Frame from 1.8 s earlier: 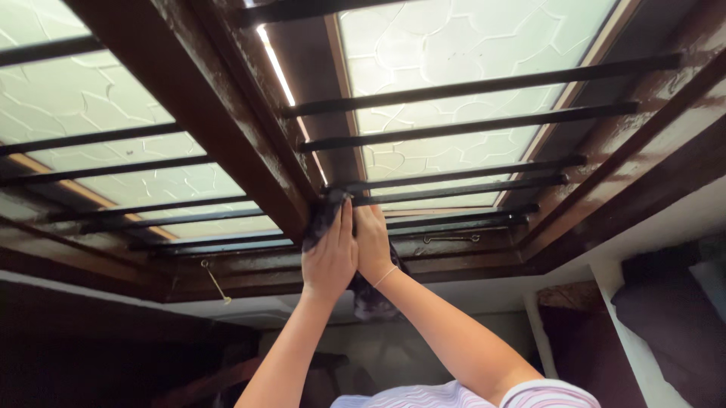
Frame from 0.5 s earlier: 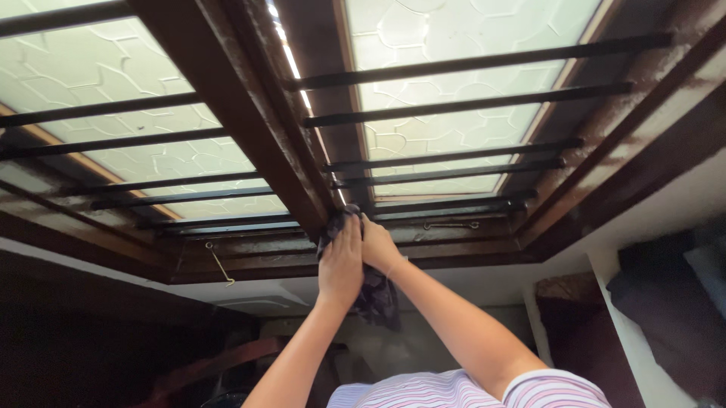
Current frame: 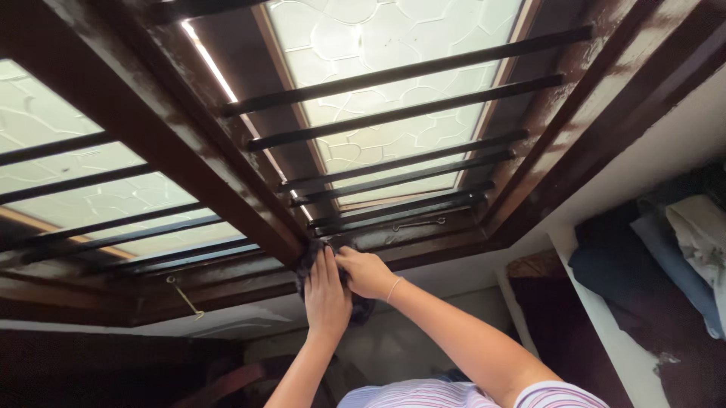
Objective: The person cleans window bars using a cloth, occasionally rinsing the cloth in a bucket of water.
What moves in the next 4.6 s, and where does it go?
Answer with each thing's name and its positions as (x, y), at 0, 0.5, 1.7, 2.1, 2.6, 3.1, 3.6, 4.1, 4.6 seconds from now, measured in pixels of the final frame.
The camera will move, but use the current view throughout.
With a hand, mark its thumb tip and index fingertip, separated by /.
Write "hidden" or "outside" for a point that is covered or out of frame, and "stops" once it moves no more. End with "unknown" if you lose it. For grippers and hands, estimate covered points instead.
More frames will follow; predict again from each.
dark patterned cleaning cloth: (336, 275) (371, 272) (494, 224) (483, 239) (480, 245) (428, 253) (391, 255) (473, 236) (475, 232)
left hand: (345, 279)/(327, 242) (360, 265)/(344, 235) (501, 235)/(515, 204) (491, 234)/(496, 204) (483, 230)/(489, 207) (381, 239)/(385, 220) (376, 258)/(348, 249) (485, 240)/(477, 221) (487, 230)/(481, 209)
right hand: (350, 277)/(334, 261) (385, 244)/(373, 229) (502, 237)/(521, 221) (494, 244)/(501, 226) (480, 245)/(494, 231) (394, 260)/(394, 241) (389, 272)/(378, 251) (469, 248)/(472, 234) (484, 245)/(480, 232)

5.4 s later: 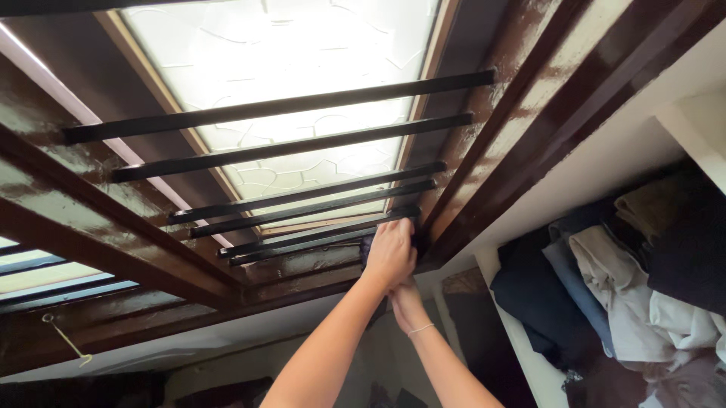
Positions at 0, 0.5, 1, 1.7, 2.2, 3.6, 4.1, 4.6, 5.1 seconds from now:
dark patterned cleaning cloth: (383, 258) (389, 283) (378, 295) (332, 274) (284, 285) (277, 299) (286, 286) (272, 286) (311, 282)
left hand: (413, 248)/(411, 232) (404, 247)/(413, 234) (397, 259)/(404, 245) (296, 293)/(298, 275) (254, 306)/(234, 279) (267, 316)/(244, 287) (293, 311)/(277, 277) (273, 308)/(258, 270) (312, 291)/(310, 273)
right hand: (386, 277)/(387, 259) (383, 286)/(387, 267) (372, 276)/(375, 267) (312, 304)/(317, 274) (258, 293)/(244, 268) (246, 282)/(241, 270) (277, 277)/(273, 262) (268, 292)/(264, 281) (333, 302)/(317, 284)

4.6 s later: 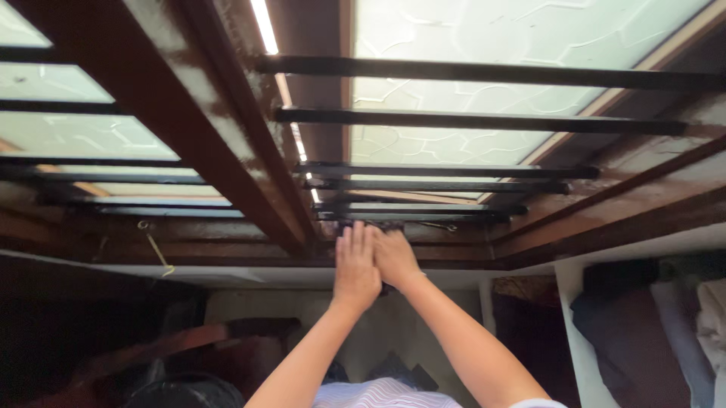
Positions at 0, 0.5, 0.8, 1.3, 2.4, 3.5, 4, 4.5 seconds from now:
dark patterned cleaning cloth: (372, 245) (410, 252) (445, 286) (457, 245) (388, 246) (433, 262) (429, 255) (426, 259)
left hand: (370, 266)/(367, 227) (411, 262)/(414, 244) (425, 254)/(427, 235) (419, 287)/(428, 264) (362, 251)/(366, 238) (448, 279)/(446, 241) (402, 272)/(391, 230) (441, 289)/(424, 242)
right hand: (365, 249)/(362, 237) (425, 278)/(416, 257) (480, 289)/(472, 273) (432, 245)/(452, 228) (367, 238)/(371, 234) (453, 258)/(474, 241) (395, 262)/(405, 224) (433, 274)/(446, 233)

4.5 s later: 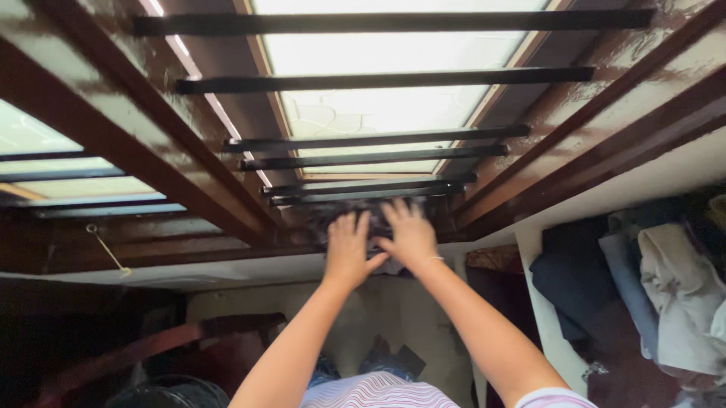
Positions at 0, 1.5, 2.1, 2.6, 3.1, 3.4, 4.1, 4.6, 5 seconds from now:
dark patterned cleaning cloth: (369, 229) (380, 253) (387, 219) (403, 216) (408, 224) (389, 226) (354, 253) (529, 273) (543, 240)
left hand: (385, 257)/(365, 212) (370, 229)/(372, 224) (393, 239)/(398, 214) (408, 235)/(416, 212) (409, 240)/(424, 221) (380, 244)/(387, 226) (343, 258)/(329, 251) (521, 289)/(520, 263) (543, 250)/(544, 231)
right hand: (377, 243)/(386, 202) (394, 267)/(398, 252) (401, 236)/(406, 217) (410, 234)/(426, 210) (408, 241)/(432, 210) (385, 251)/(408, 227) (355, 286)/(356, 271) (518, 300)/(539, 301) (507, 253)/(534, 238)

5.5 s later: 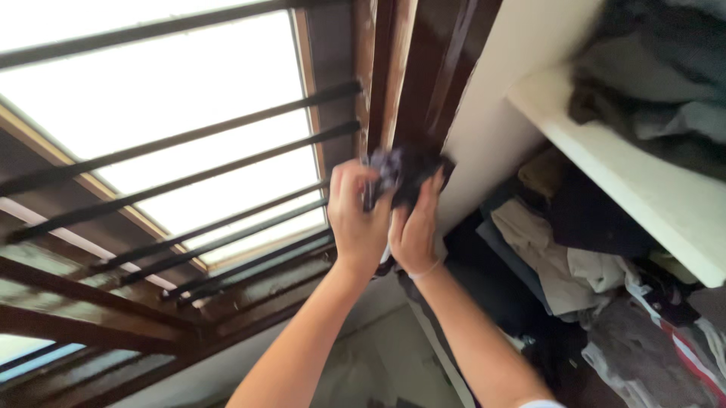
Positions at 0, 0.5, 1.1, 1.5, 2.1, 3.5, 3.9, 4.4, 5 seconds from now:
dark patterned cleaning cloth: (404, 181) (440, 160) (388, 237) (412, 198) (415, 193) outside (125, 380) outside outside
left hand: (386, 185)/(374, 178) outside (366, 250)/(364, 216) (388, 220)/(388, 180) (378, 81)/(374, 40) (248, 362)/(234, 333) outside/(110, 403) outside outside

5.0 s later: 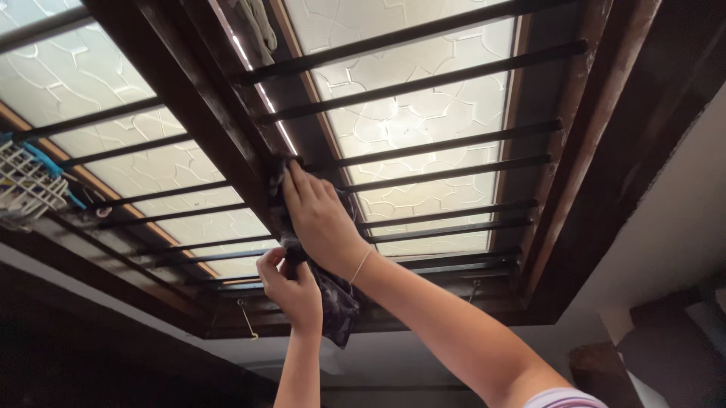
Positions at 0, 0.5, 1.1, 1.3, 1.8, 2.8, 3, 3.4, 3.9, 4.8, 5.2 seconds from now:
dark patterned cleaning cloth: (318, 249) (272, 201) (227, 148) (214, 126) (284, 220) (309, 268) (311, 254) (307, 248) (313, 285) (294, 257) (310, 258)
left hand: (297, 254)/(284, 251) (240, 212)/(228, 208) (179, 140)/(158, 120) (174, 115)/(131, 72) (277, 218)/(255, 207) (302, 267)/(290, 251) (292, 253)/(282, 235) (298, 245)/(290, 232) (303, 285)/(292, 272) (278, 259)/(269, 246) (275, 258)/(268, 244)
right hand: (299, 210)/(289, 171) (257, 125)/(272, 98) (198, 5)/outside outside (269, 183)/(269, 139) (314, 253)/(314, 216) (318, 212)/(322, 201) (309, 220)/(310, 207) (321, 268)/(332, 238) (308, 229)/(308, 209) (321, 231)/(327, 224)

